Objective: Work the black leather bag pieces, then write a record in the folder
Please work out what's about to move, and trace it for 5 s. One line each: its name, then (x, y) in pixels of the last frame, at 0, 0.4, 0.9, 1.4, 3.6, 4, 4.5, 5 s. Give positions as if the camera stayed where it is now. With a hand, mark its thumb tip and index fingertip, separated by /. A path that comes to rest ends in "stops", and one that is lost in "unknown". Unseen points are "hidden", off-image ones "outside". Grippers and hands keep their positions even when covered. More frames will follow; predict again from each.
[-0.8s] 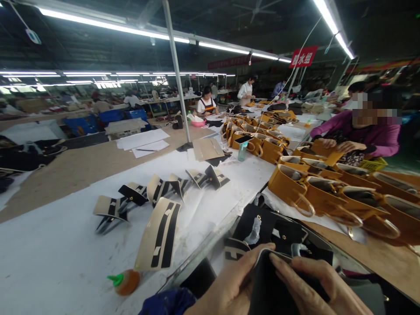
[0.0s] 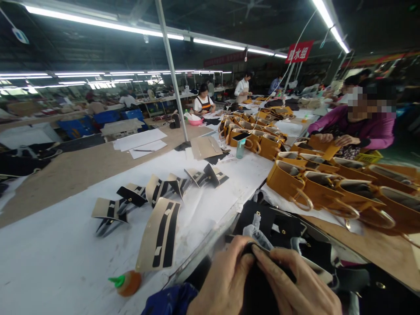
black leather panel with beige backing: (259, 284) (271, 280) (274, 275) (273, 281) outside (322, 306) (324, 312) outside
left hand: (249, 254)/(257, 245) (237, 254)/(238, 246) (239, 258)/(244, 251) unknown
right hand: (274, 269)/(256, 251) (291, 267)/(293, 254) (294, 264)/(301, 253) (299, 260)/(287, 255) unknown

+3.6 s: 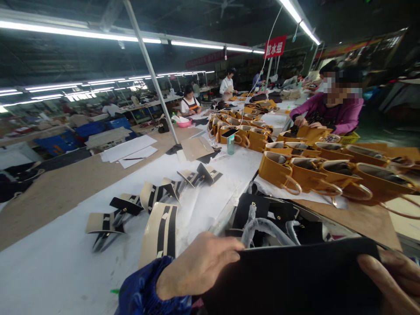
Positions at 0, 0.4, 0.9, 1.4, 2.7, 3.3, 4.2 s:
black leather panel with beige backing: (295, 278) (299, 268) (303, 273) (305, 278) (305, 284) (320, 291) (305, 280)
left hand: (240, 253)/(244, 261) (245, 247)/(252, 247) (264, 251)/(263, 260) (275, 265)/(293, 269) (274, 258)/(280, 267) (293, 274)/(285, 286) (281, 252)/(290, 261)

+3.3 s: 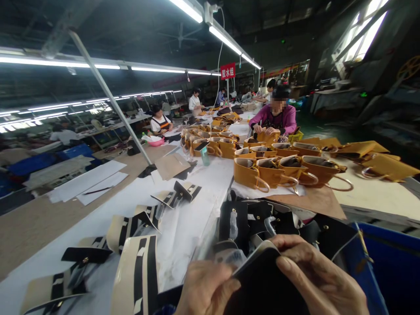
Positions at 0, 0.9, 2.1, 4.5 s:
black leather panel with beige backing: (262, 284) (257, 278) (192, 294) (247, 287)
left hand: (240, 277)/(236, 291) (240, 257)/(247, 263) (178, 280)/(206, 269) (230, 256)/(229, 258)
right hand: (277, 258)/(283, 271) (266, 253)/(279, 256) (220, 296)/(219, 279) unknown

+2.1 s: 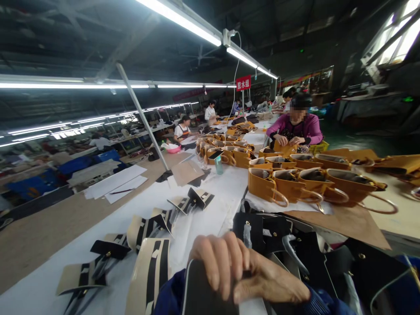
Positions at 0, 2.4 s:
black leather panel with beige backing: (209, 293) (262, 303)
left hand: (198, 274)/(221, 274) (244, 267)/(242, 270)

